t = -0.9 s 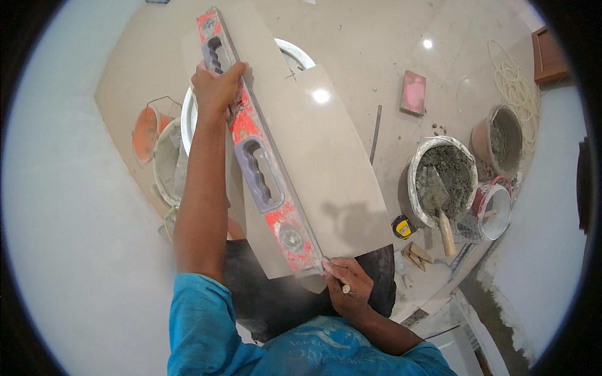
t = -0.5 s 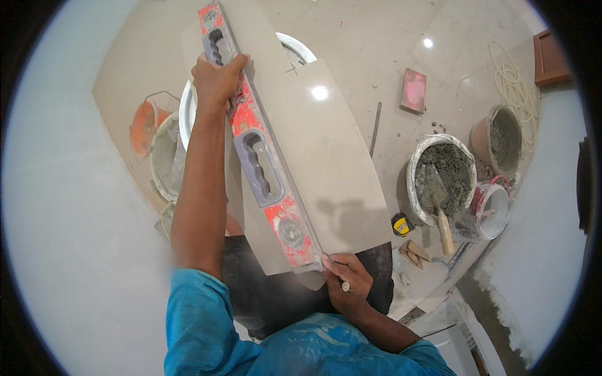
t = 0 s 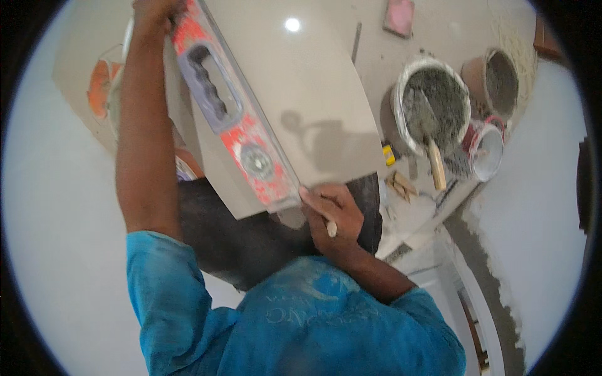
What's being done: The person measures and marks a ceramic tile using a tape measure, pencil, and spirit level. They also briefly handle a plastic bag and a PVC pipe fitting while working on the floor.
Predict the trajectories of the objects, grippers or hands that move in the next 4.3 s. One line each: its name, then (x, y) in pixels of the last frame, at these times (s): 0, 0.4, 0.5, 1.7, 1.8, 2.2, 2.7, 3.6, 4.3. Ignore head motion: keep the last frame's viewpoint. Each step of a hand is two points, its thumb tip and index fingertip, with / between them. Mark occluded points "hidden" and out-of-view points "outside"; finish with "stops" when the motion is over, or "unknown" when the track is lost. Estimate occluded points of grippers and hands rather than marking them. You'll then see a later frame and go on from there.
red and grey spirit level: (221, 99) (226, 109) (225, 111) (229, 109) (229, 109) (216, 71) (209, 57) (233, 90) (210, 49)
wooden pencil: (326, 221) (328, 229) (325, 232) (329, 227) (329, 227) (328, 226) (328, 223) (462, 171) hidden
left hand: outside outside outside outside outside outside outside (208, 83)/(181, 4) (224, 113)/(201, 19)
right hand: (302, 204)/(302, 192) (300, 207)/(299, 196) (298, 209)/(298, 198) (297, 206)/(301, 191) (297, 208)/(301, 191) (307, 202)/(303, 196) (305, 199)/(304, 193) (491, 164)/(460, 146) unknown

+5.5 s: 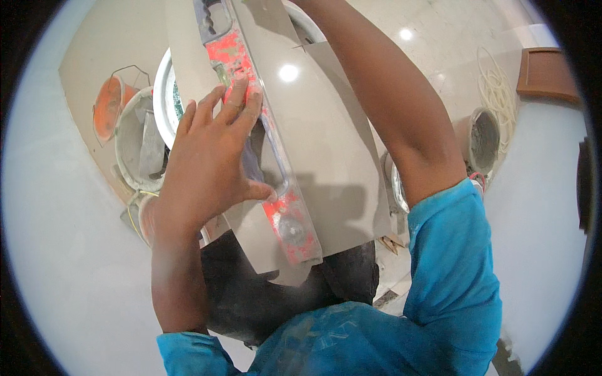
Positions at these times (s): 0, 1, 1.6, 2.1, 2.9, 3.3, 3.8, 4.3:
red and grey spirit level: (259, 127) (266, 159) (270, 168) (272, 172) (273, 184) (266, 174) (209, 165) (212, 182)
wooden pencil: hidden (345, 246) (355, 266) (348, 215) (422, 279) (395, 263) hidden hidden
left hand: (249, 194)/(255, 93) (253, 170)/(237, 81) (259, 178)/(234, 83) (249, 165)/(233, 80) (281, 139)/(256, 78) (259, 86)/(205, 59) (218, 80)/(184, 51) (164, 160)/(134, 126)
right hand: outside (345, 253)/(351, 248) (352, 272)/(357, 267) (347, 219)/(349, 209) (442, 277)/(426, 269) (380, 266)/(382, 261) (374, 225)/(386, 206) (370, 214)/(380, 199)

